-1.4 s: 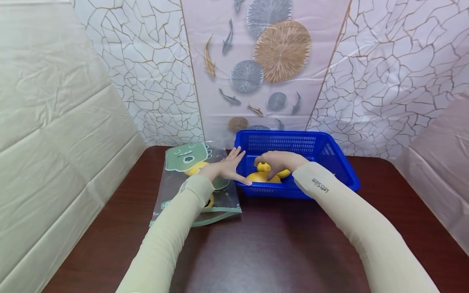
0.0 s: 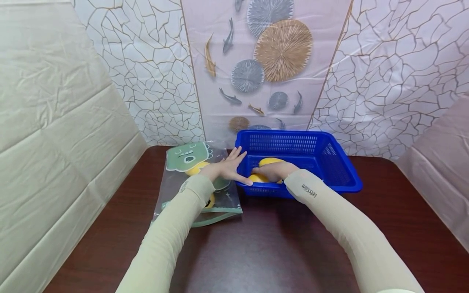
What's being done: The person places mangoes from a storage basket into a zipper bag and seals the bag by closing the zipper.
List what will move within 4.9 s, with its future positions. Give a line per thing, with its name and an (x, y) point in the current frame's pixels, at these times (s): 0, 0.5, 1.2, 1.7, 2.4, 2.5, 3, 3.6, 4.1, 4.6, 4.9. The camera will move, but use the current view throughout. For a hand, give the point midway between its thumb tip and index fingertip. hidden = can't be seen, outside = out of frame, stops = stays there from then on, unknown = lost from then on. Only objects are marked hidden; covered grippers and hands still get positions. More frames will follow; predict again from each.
yellow mango: (261, 179) (261, 178) (265, 176) (267, 173) (271, 166) (272, 166) (275, 167) (277, 167) (277, 167) (280, 168) (281, 168)
right hand: (258, 176) (263, 176) (266, 176) (269, 171) (275, 163) (276, 163) (279, 164) (282, 164) (281, 163) (283, 167) (284, 167)

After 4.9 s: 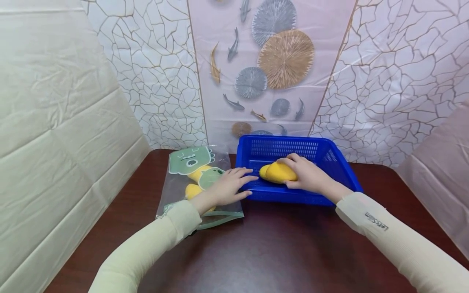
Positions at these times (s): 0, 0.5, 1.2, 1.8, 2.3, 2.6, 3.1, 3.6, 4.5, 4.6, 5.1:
yellow mango: (282, 173) (289, 169) (290, 172) (287, 175) (284, 180) (281, 184) (273, 194) (263, 207) (239, 224) (236, 227) (224, 232)
left hand: (260, 184) (260, 195) (237, 200) (221, 208) (213, 212) (207, 214) (200, 216) (196, 218) (195, 212) stops
right hand: (285, 172) (289, 173) (293, 173) (292, 178) (287, 182) (286, 185) (277, 197) (265, 210) (243, 229) (240, 231) (228, 237)

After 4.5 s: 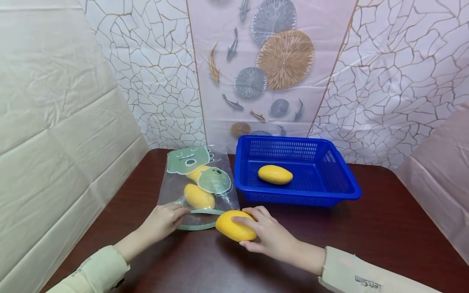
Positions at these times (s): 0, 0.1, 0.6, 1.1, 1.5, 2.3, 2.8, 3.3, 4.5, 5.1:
yellow mango: (237, 225) (234, 228) (222, 234) (223, 230) (224, 230) (212, 229) (207, 230) (205, 227) (199, 215) (201, 202)
right hand: (241, 230) (238, 232) (226, 239) (226, 234) (227, 233) (218, 235) (215, 237) (212, 227) (201, 227) (201, 213)

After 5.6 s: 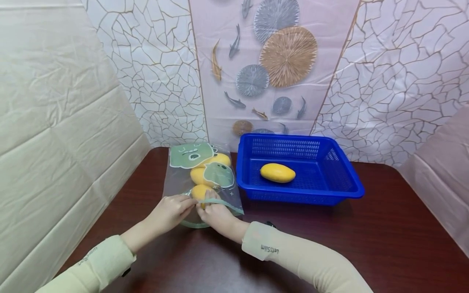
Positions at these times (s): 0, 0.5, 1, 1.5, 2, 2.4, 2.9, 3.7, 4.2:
left hand: (200, 204) (200, 204) (200, 207) (199, 210) (197, 215) (197, 215) (198, 206) (205, 181) (223, 170)
right hand: (207, 203) (209, 206) (210, 218) (213, 232) (224, 220) (243, 208) (262, 203) (301, 198) (315, 189)

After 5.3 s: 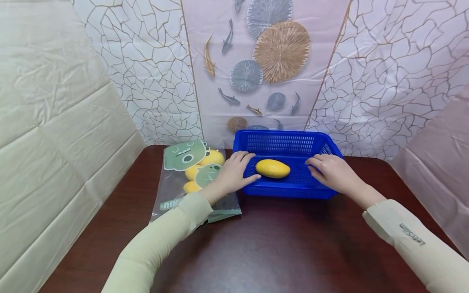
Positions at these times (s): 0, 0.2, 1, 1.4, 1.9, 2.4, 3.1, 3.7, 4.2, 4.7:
right hand: (311, 167) (306, 164) (295, 164) (283, 159) (274, 160) (276, 163) (276, 167) (277, 166) (279, 161) (277, 156)

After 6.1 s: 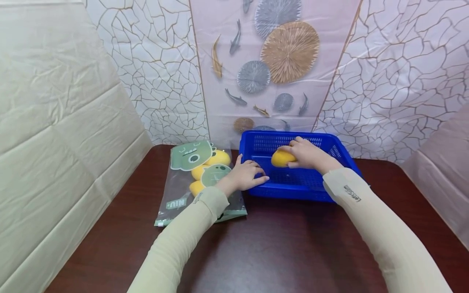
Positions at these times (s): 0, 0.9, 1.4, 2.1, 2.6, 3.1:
yellow mango: (285, 158) (296, 159) (296, 161) (296, 167) (303, 169) (297, 181)
left hand: (270, 177) (267, 174) (267, 174) (260, 179) (252, 187) (238, 191)
right hand: (286, 158) (298, 160) (298, 162) (300, 167) (308, 170) (302, 182)

